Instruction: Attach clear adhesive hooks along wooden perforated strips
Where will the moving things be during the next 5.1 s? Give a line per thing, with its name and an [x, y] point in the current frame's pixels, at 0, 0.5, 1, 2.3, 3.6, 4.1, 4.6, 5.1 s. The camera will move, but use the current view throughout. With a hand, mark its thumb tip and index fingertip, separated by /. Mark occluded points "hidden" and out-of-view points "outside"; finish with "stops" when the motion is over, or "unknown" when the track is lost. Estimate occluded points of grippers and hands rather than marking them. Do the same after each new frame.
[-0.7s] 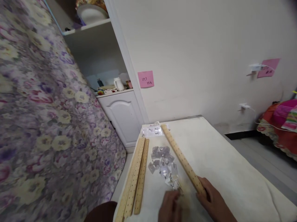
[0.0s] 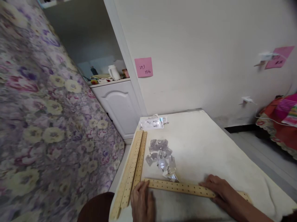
perforated wooden strip: [193, 189] [191, 187] [192, 175] [170, 171] stops
clear adhesive hook: hidden hidden hidden [159, 164] [148, 181] [147, 180] [148, 180] [149, 182]
left hand: [149, 194]/[148, 183] [157, 194]/[157, 183] [157, 181]/[157, 172] [148, 182]/[149, 173] [146, 179]/[149, 176] [147, 179]/[148, 173] [143, 180]/[142, 172] [145, 192]/[144, 183]
right hand: [214, 197]/[201, 188] [213, 190]/[200, 183] [210, 179]/[199, 170] [163, 165]/[162, 167] [152, 179]/[153, 182] [150, 178]/[150, 178] [151, 175]/[147, 178] [153, 177]/[153, 181]

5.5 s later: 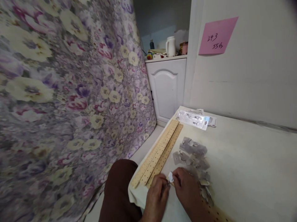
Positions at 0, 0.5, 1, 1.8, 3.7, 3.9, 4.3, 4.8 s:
clear adhesive hook: hidden hidden hidden hidden hidden [211, 196] [212, 194] [196, 188]
left hand: [168, 187]/[170, 188] [168, 186]/[170, 183] [168, 186]/[171, 179] [169, 185]/[173, 180] [167, 186]/[167, 172] [167, 186]/[168, 172] [167, 186]/[167, 173] [179, 207]/[181, 201]
right hand: [176, 176]/[174, 179] [177, 175]/[174, 178] [178, 175]/[175, 177] [176, 177]/[174, 176] [221, 220]/[219, 213] [218, 203]/[215, 198] [215, 191]/[213, 194] [197, 192]/[198, 195]

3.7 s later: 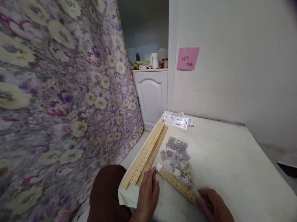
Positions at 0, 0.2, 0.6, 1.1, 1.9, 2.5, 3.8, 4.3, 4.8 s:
clear adhesive hook: hidden [192, 182] [193, 179] [180, 176] [167, 176] [167, 175] [171, 178] stops
left hand: [156, 181]/[156, 168] [156, 181]/[156, 169] [156, 181]/[156, 169] [167, 194]/[169, 189] [165, 184]/[165, 190] [164, 183]/[166, 184] [168, 187]/[172, 181] stops
right hand: [200, 198]/[199, 194] [197, 185]/[195, 182] [194, 176]/[193, 180] [181, 178]/[182, 182] [170, 176]/[167, 173] [169, 174]/[168, 173] [175, 176]/[173, 178] stops

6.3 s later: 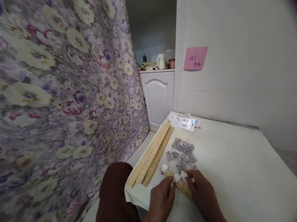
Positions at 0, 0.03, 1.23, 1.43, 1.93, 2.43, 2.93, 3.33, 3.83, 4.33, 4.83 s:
clear adhesive hook: hidden hidden hidden [192, 171] [195, 174] [201, 179] [212, 176] [214, 177] [197, 189] [194, 190] [193, 190]
left hand: [172, 187]/[175, 178] [172, 187]/[175, 178] [170, 185]/[174, 177] [170, 186]/[173, 177] [171, 183]/[173, 177] [189, 205]/[196, 199] [204, 201]/[206, 199] [207, 198]/[216, 193] [192, 208]/[196, 209] [188, 202]/[187, 203] [189, 201]/[192, 203]
right hand: [190, 178]/[187, 174] [192, 177]/[189, 175] [191, 174]/[191, 175] [195, 170]/[195, 172] [198, 173]/[195, 170] [205, 179]/[203, 176] [216, 177]/[214, 174] [217, 178]/[215, 175] [200, 189]/[196, 183] [199, 189]/[194, 184] [199, 188]/[192, 184]

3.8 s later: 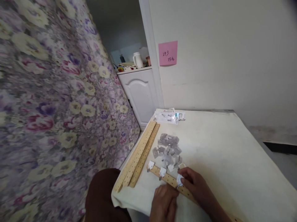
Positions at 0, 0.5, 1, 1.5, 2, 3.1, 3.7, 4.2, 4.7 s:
left hand: [175, 200]/[179, 200] [173, 195]/[173, 196] [174, 194]/[176, 195] stops

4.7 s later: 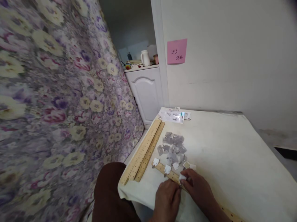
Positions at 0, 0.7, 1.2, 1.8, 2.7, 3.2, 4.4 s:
clear adhesive hook: hidden hidden hidden hidden hidden [189, 186] [200, 191]
left hand: [178, 190]/[181, 192] [180, 190]/[181, 191] [180, 191]/[181, 191] [179, 191]/[181, 191] [177, 195]/[179, 194] [189, 198]/[190, 190] [196, 217]/[197, 214]
right hand: [185, 180]/[182, 177] [184, 179]/[182, 178] [184, 178]/[183, 178] [186, 176]/[183, 172] [196, 175]/[194, 179] [191, 193]/[192, 197] [201, 186]/[201, 188]

